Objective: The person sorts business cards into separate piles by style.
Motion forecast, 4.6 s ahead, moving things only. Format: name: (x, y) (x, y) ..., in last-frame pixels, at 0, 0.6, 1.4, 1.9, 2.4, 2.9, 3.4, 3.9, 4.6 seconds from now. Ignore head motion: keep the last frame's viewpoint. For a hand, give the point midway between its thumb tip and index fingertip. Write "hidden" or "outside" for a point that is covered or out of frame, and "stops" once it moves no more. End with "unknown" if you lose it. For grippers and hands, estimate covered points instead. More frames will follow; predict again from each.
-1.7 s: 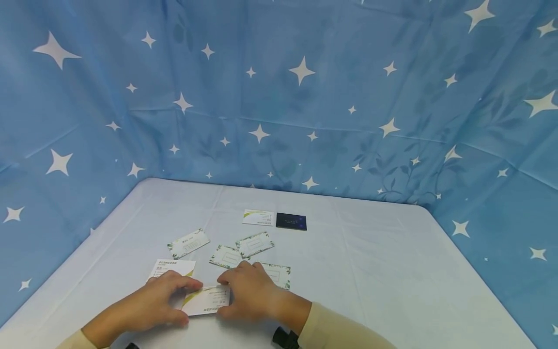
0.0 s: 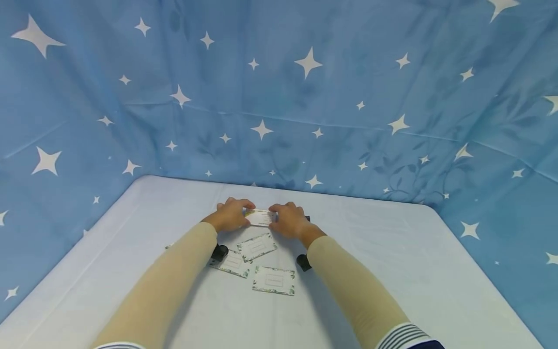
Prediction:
white and yellow business card: (172, 285) (172, 285) (172, 285) (172, 285) (170, 280) (171, 280) (172, 280) (179, 269) (228, 238)
left hand: (256, 217) (255, 217) (213, 240) (179, 275) (177, 278) (176, 279) (176, 280) (181, 268) (214, 234)
right hand: (273, 217) (274, 218) (247, 236) (206, 273) (183, 284) (187, 277) (191, 275) (198, 264) (244, 235)

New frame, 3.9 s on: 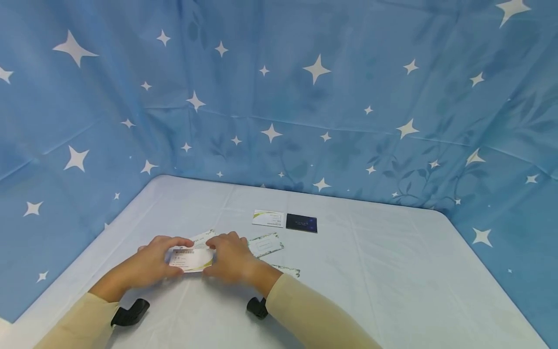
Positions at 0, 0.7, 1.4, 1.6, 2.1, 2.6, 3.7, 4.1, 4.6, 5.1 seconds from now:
white and yellow business card: (191, 259) (236, 234) (265, 218) stops
left hand: (192, 262) (224, 232) (256, 216) (258, 216) (261, 215) (260, 215) (259, 215) (257, 245) (259, 250) (262, 246)
right hand: (208, 259) (252, 233) (280, 217) (281, 216) (284, 218) (284, 218) (279, 223) (278, 244) (280, 248) (285, 247)

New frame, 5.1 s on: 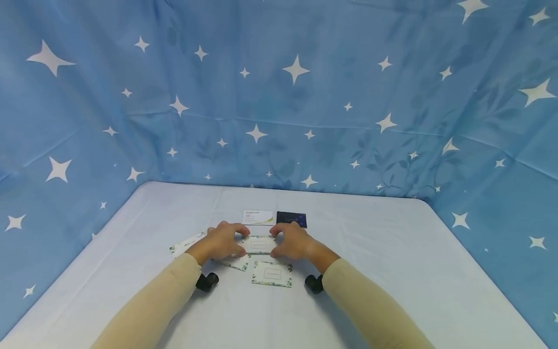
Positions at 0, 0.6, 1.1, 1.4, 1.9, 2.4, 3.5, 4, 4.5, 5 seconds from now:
green leaf-bordered business card: (259, 244) (305, 230) (326, 227) (329, 228) (328, 224) stops
green leaf-bordered business card: (272, 273) (272, 273) (272, 273) (272, 273) (272, 273) (272, 273) (272, 273) (272, 273) (273, 274) (284, 266)
left hand: (252, 245) (298, 230) (320, 228) (323, 228) (322, 223) (320, 221) (294, 233) (271, 273) (268, 274) (278, 265)
right hand: (274, 244) (322, 229) (343, 225) (344, 228) (343, 224) (342, 222) (314, 241) (294, 275) (290, 277) (302, 268)

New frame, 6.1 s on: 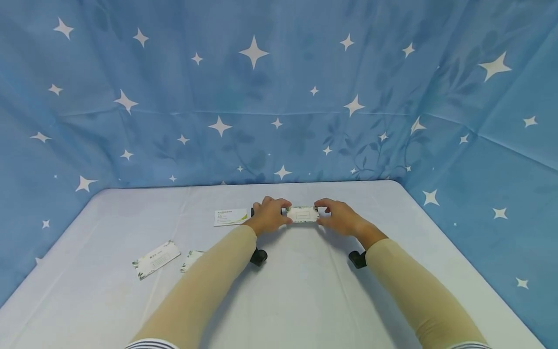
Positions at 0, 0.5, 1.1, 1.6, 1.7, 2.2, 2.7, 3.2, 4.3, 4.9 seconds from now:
green leaf-bordered business card: (191, 261) (191, 261) (191, 261) (191, 261) (191, 261) (191, 261) (191, 261) (200, 272) (208, 270) (248, 243)
left hand: (297, 214) (297, 213) (297, 213) (291, 213) (286, 217) (238, 239) (205, 260) (198, 264) (204, 263) (242, 242)
right hand: (320, 212) (318, 212) (317, 212) (314, 208) (310, 210) (273, 232) (231, 259) (223, 267) (229, 261) (266, 238)

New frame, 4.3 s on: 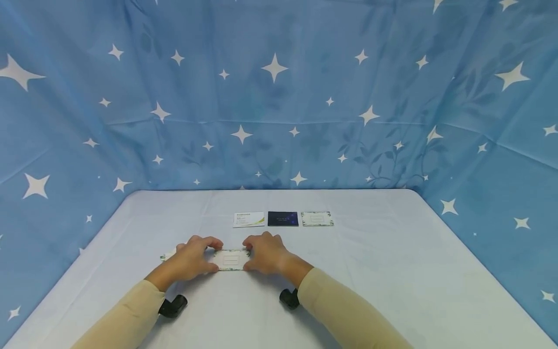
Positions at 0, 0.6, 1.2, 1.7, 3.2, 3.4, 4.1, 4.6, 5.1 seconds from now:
green leaf-bordered business card: (230, 260) (267, 238) (304, 220) (316, 217) stops
green leaf-bordered business card: (167, 255) (167, 255) (167, 255) (167, 255) (167, 255) (167, 255) (167, 255) (172, 249) (199, 250)
left hand: (225, 260) (260, 241) (300, 222) (312, 219) (303, 216) (284, 221) (204, 249) (175, 259) (201, 258)
right hand: (247, 258) (283, 239) (323, 221) (334, 217) (325, 214) (310, 216) (239, 238) (223, 251) (228, 249)

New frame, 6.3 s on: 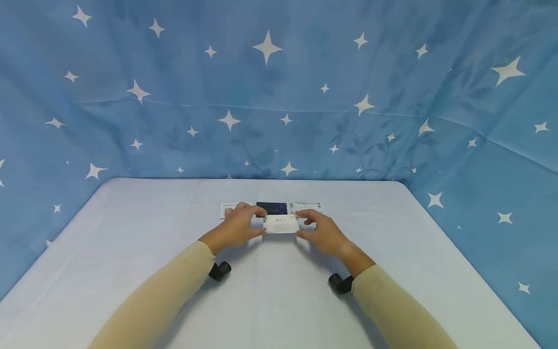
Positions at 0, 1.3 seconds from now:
green leaf-bordered business card: (281, 224) (308, 209)
left hand: (270, 224) (300, 209)
right hand: (300, 222) (325, 209)

